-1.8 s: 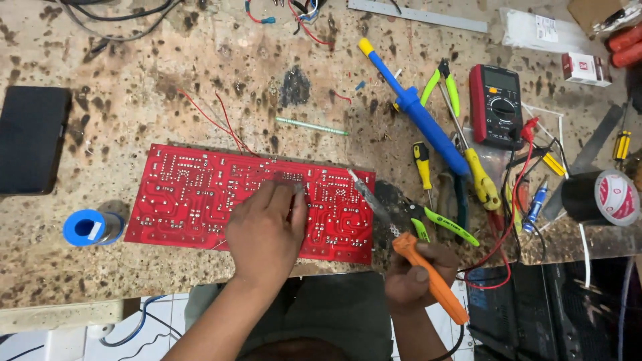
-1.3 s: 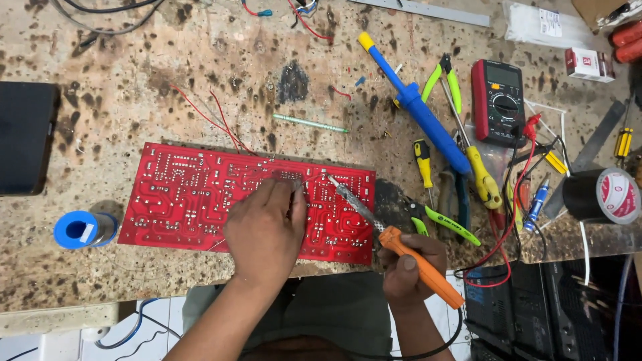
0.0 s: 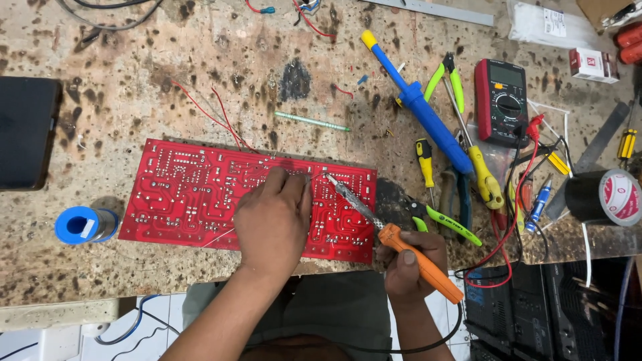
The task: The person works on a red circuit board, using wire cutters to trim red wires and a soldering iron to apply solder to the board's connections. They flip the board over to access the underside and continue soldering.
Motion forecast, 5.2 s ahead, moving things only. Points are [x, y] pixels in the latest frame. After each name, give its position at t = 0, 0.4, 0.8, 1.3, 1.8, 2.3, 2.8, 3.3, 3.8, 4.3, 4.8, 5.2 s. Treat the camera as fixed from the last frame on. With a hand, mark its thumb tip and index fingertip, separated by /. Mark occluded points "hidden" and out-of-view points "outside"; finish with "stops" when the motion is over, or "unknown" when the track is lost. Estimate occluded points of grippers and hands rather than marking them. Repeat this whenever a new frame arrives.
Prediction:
orange soldering iron: [395, 239] [396, 240] [399, 239] [396, 239] [395, 238] [416, 239] [262, 308] outside outside outside hidden hidden
red circuit board: [249, 202] [249, 202] [249, 202] [249, 202] [249, 202] [249, 202] [249, 202] [249, 202] [249, 202] [249, 202] [259, 205] [240, 240]
left hand: [307, 183]/[301, 186] [302, 189]/[302, 180] [303, 185]/[300, 179] [309, 183]/[301, 186] [307, 183]/[303, 181] [317, 246]/[316, 253] outside/[250, 322] outside outside outside [161, 192]/[132, 155] [125, 244]/[52, 223]
right hand: [407, 252]/[404, 235] [408, 253]/[404, 235] [413, 254]/[409, 236] [409, 252]/[406, 235] [408, 251]/[405, 234] [428, 255]/[427, 235] [273, 329]/[264, 310] outside [355, 273]/[356, 273] [379, 228]/[397, 204] [353, 222]/[365, 199] [380, 253]/[403, 236]

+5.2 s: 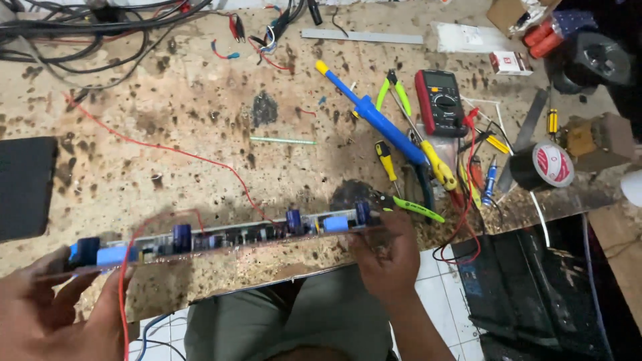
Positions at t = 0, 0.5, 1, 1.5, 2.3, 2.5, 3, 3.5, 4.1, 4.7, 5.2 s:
red circuit board: [231, 241] [243, 256] [244, 262] [245, 258] [242, 255] [241, 256] [242, 258] [243, 261] [245, 263] [251, 258] [252, 254]
green-handled wire cutters: [406, 208] [406, 208] [406, 208] [406, 208] [406, 208] [406, 208] [406, 208] [406, 208] [406, 208] [393, 213] [418, 288]
left hand: [133, 256]/[70, 244] [145, 306]/[129, 292] [146, 325]/[150, 296] [141, 330]/[156, 293] outside outside/[250, 356] [266, 326]/[272, 312] [276, 312]/[278, 297] [306, 293]/[300, 278] [309, 283]/[305, 277] [307, 282]/[304, 279]
right hand: [354, 238]/[371, 221] [351, 253]/[359, 243] [371, 263]/[356, 258] [337, 281]/[347, 276] [303, 286]/[300, 283] [305, 280]/[305, 281] [306, 284]/[305, 282] [313, 282]/[309, 277] [334, 268]/[317, 256] [403, 226]/[398, 207] [421, 260]/[402, 249]

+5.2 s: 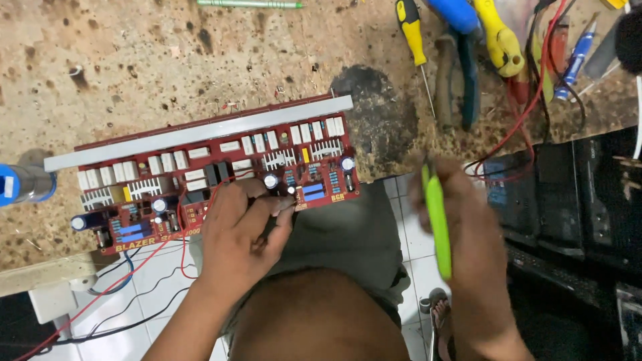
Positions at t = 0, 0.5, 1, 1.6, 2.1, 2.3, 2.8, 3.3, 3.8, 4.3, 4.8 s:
green-handled wire cutters: [435, 211] [319, 251] [312, 241] [310, 242] [309, 237] [305, 253] [338, 250] [326, 285] [321, 317] outside outside
short yellow wire piece: hidden hidden hidden hidden hidden [289, 206] [264, 243] [268, 289] [271, 356] outside outside
left hand: [286, 207]/[280, 203] [289, 206]/[283, 200] [288, 205]/[281, 203] [288, 205]/[281, 201] [288, 205]/[283, 198] [279, 207]/[276, 202] [257, 248]/[255, 243] [258, 294]/[260, 285] outside outside outside
right hand: [445, 179]/[419, 162] [325, 253]/[296, 256] [318, 246]/[294, 247] [315, 244]/[291, 252] [309, 239]/[300, 261] [309, 264]/[297, 259] [314, 243]/[311, 230] [284, 295]/[285, 284] [281, 348]/[288, 347] outside outside

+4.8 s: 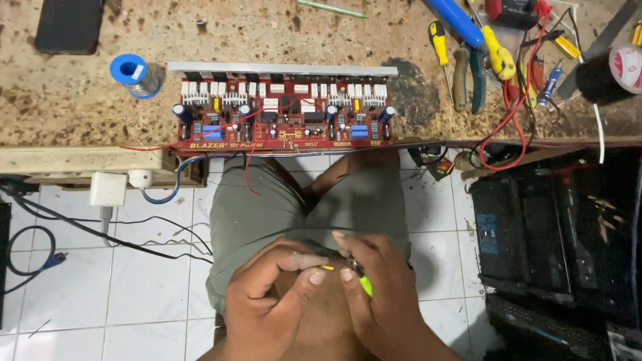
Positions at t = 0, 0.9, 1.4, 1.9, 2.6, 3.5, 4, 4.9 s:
green-handled wire cutters: [360, 277] [350, 278] [349, 280] [352, 284] [346, 285] [370, 275] [367, 264] [330, 259]
short yellow wire piece: [327, 268] [336, 264] [336, 266] [333, 265] [330, 271] [326, 279] [325, 273] [312, 270]
left hand: [322, 268]/[326, 264] [327, 269]/[326, 272] [321, 278]/[322, 269] [319, 280]/[326, 268] [320, 275]/[312, 296] [324, 278]/[314, 301] [323, 271]/[313, 295] [303, 277]/[297, 285]
right hand: [350, 269]/[340, 237] [353, 273]/[338, 238] [362, 277]/[333, 246] [341, 285]/[326, 248] [340, 291]/[335, 242] [339, 284]/[332, 260] [336, 268]/[330, 257] [323, 259]/[321, 262]

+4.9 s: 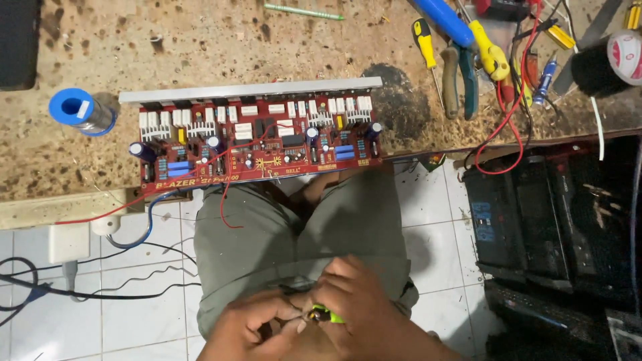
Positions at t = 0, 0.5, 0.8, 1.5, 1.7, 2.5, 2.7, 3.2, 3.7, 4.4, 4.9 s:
green-handled wire cutters: [325, 314] [321, 312] [320, 317] [331, 300] [382, 249] [429, 111] stops
short yellow wire piece: [306, 318] [304, 315] [302, 321] [308, 302] [305, 283] [314, 293] [317, 306] [300, 299] [309, 294] [307, 291] [306, 269]
left hand: [297, 326]/[291, 338] [294, 318]/[296, 320] [304, 321]/[292, 325] [305, 306]/[295, 315] [305, 288]/[302, 298] [318, 294]/[313, 305] [318, 307]/[314, 313] [299, 304]/[295, 310] [300, 297]/[303, 303] [304, 296]/[306, 300] [305, 277]/[307, 280]
right hand: [317, 318]/[315, 310] [314, 311]/[311, 306] [306, 310]/[308, 305] [330, 298]/[323, 296] [364, 241]/[359, 243] [325, 300]/[309, 282] [322, 304]/[311, 297] [303, 295]/[311, 293] [310, 292]/[317, 294] [310, 283]/[318, 289] [316, 262]/[316, 265]

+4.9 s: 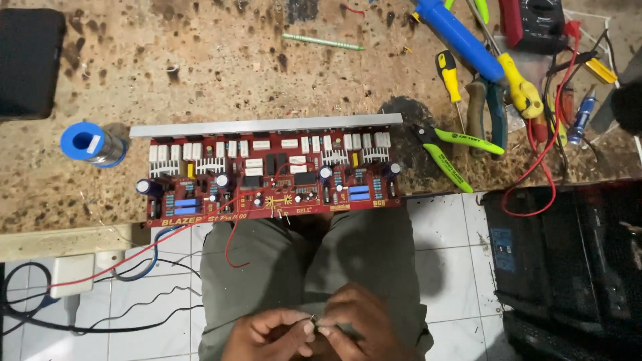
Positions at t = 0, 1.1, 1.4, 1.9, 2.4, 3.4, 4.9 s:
red circuit board: [271, 171] [271, 171] [271, 171] [271, 171] [271, 171] [250, 176] [248, 171]
short yellow wire piece: [314, 321] [347, 254] [355, 253] [354, 254] hidden hidden hidden
left hand: [313, 325]/[315, 327] [348, 264]/[347, 269] [355, 257]/[356, 264] [344, 258]/[348, 245] [335, 250]/[340, 245] [305, 215]/[313, 246] [303, 213]/[318, 219]
right hand: [326, 322]/[325, 322] [354, 244]/[352, 250] [361, 246]/[359, 249] [364, 245]/[360, 252] [364, 235]/[369, 235] [335, 196]/[334, 194] [323, 198]/[333, 194]

